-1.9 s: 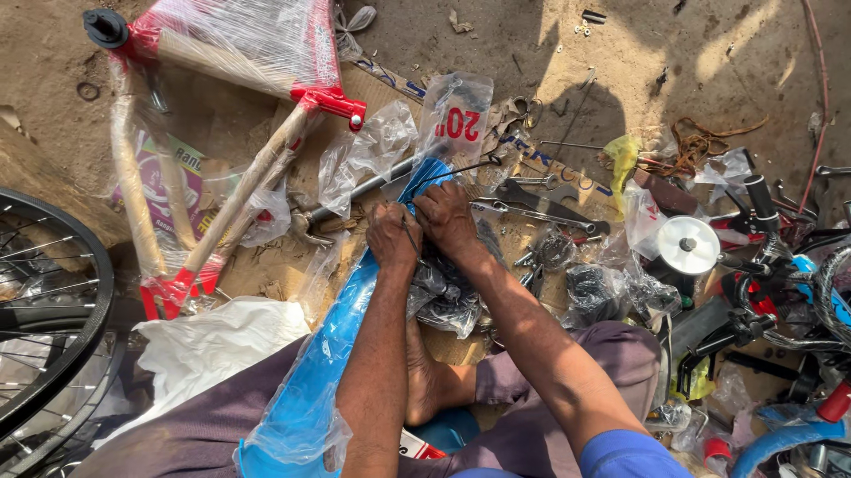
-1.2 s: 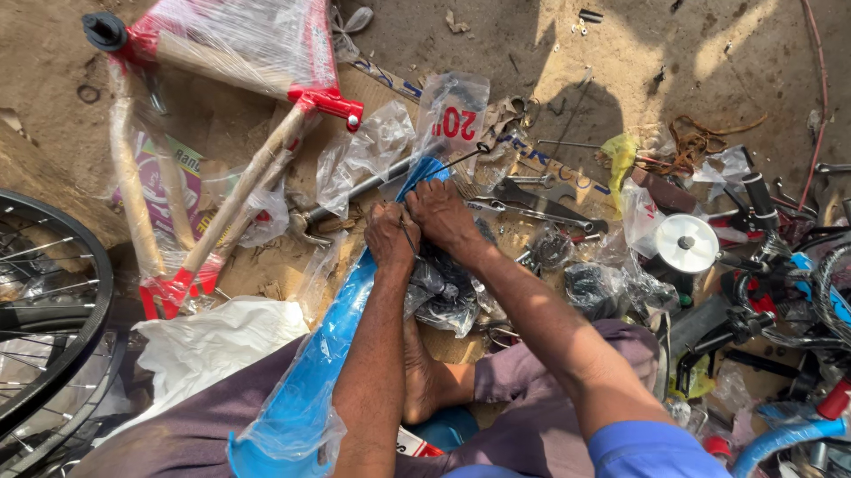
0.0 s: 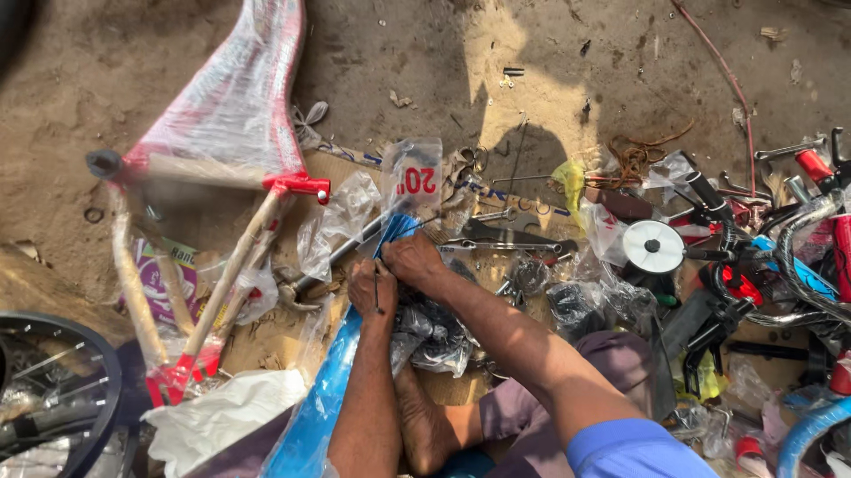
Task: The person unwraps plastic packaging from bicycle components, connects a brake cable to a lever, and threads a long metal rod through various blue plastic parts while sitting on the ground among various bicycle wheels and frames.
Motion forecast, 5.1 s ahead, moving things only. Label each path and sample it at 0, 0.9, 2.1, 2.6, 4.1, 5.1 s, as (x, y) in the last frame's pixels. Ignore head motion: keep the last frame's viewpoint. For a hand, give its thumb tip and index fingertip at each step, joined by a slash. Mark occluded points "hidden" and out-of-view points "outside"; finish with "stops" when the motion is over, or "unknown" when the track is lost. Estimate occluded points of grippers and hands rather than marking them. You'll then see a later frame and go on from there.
blue plastic mudguard with wire stay: (338, 365) (338, 375) (361, 439) (423, 459) (360, 360) (361, 434)
red-handled pliers: hidden (507, 356) (507, 356) (507, 356) (507, 356) (522, 305)
clear plastic bag with red 20" print: (414, 177) (415, 176) hidden hidden (493, 239) (493, 239)
left hand: (380, 261)/(377, 267) (379, 258)/(377, 265) (467, 284)/(452, 269) (523, 267)/(503, 271) (267, 312)/(252, 290) (206, 383)/(207, 371)
right hand: (394, 256)/(396, 255) (397, 254)/(404, 244) (513, 302)/(507, 290) (574, 433)/(604, 433) (403, 344)/(390, 329) (517, 320)/(518, 287)

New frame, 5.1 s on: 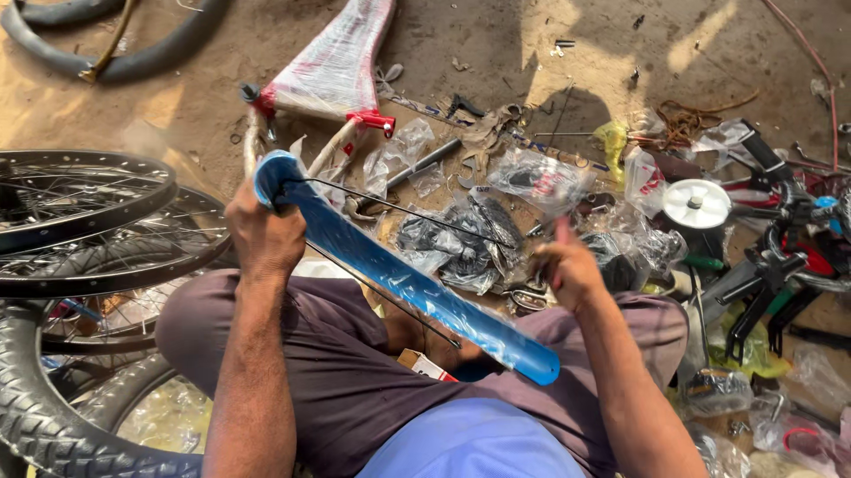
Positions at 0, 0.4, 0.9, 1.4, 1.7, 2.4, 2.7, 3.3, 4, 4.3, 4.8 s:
blue plastic mudguard with wire stay: (386, 270) (390, 265) (398, 258) (392, 249) (390, 255) stops
red-handled pliers: (558, 246) (480, 294) (380, 235) (368, 231) (367, 232) (369, 236) (369, 240) (361, 235) (362, 234) (361, 229) (382, 236)
left hand: (289, 188)/(290, 181) (308, 193)/(305, 183) (342, 195)/(338, 175) (342, 193)/(339, 179) (343, 196)/(341, 184) (342, 197)/(338, 188) (339, 199)/(336, 192) (342, 201)/(337, 192) (340, 197)/(335, 190) stops
right hand: (546, 246)/(551, 220) (478, 322)/(466, 291) (403, 268)/(401, 221) (395, 275)/(391, 222) (413, 270)/(402, 213) (412, 266)/(398, 219) (403, 271)/(396, 221) (402, 269)/(383, 219) (402, 259)/(385, 214) (412, 267)/(385, 216) (401, 260)/(397, 247)

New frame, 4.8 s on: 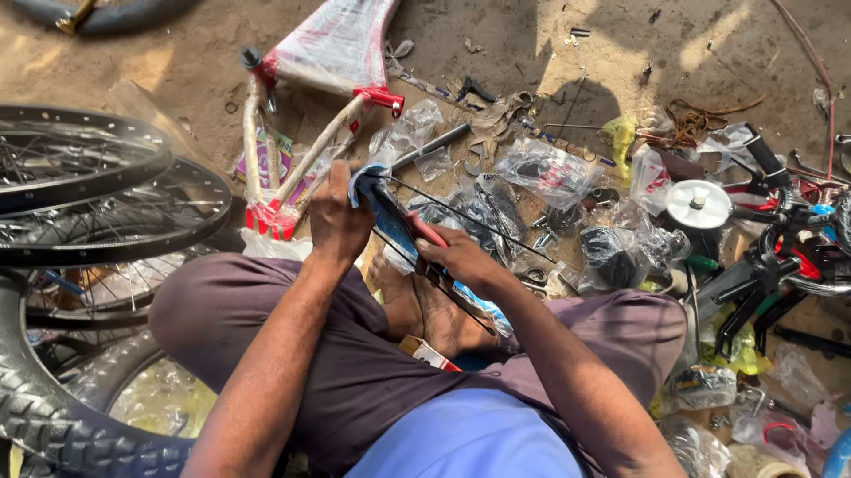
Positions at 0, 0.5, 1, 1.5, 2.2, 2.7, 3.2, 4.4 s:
red-handled pliers: (414, 226) (405, 221) (406, 224) (405, 227) (397, 223) (402, 222) (398, 217) (402, 229)
right hand: (419, 250)/(413, 237) (411, 251)/(411, 204) (424, 259)/(419, 219) (415, 260)/(406, 215) (411, 256)/(404, 214) (410, 261)/(397, 212) (402, 244)/(403, 202) (418, 268)/(399, 214)

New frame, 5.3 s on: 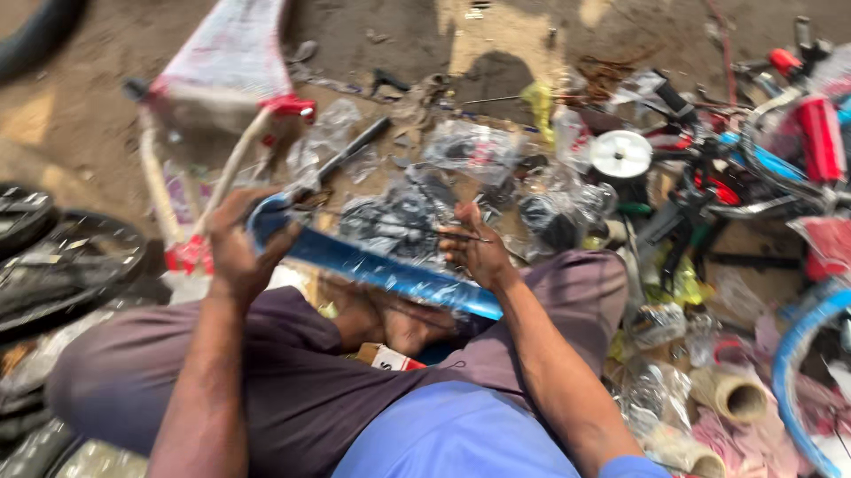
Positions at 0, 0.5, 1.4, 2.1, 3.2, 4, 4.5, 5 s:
blue plastic mudguard with wire stay: (372, 268) (388, 214) outside outside stops
red-handled pliers: (460, 228) (503, 171) (503, 171) (503, 171) (503, 171) (503, 171) hidden hidden
left hand: (298, 226)/(280, 196) (271, 193)/(275, 174) (679, 294)/(680, 249) (600, 199)/(592, 171) (384, 149)/(376, 142) (378, 128)/(373, 128) (396, 99)/(398, 96) (527, 164)/(518, 164)
right hand: (471, 217)/(452, 215) (439, 231)/(437, 220) (798, 370)/(782, 358) (685, 290)/(685, 283) (751, 339)/(756, 325) (677, 342)/(686, 331) (647, 359)/(653, 354) (628, 342)/(637, 337)

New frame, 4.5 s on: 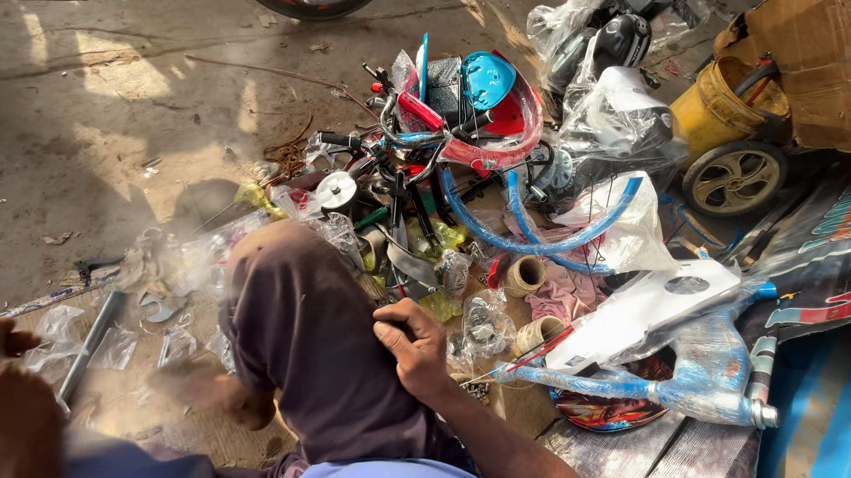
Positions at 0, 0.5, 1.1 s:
left hand: (3, 295)/(5, 291) (167, 266)/(163, 270) (2, 404)/outside
right hand: (379, 325)/(379, 318) (340, 325)/(338, 317) (279, 339)/(275, 323)

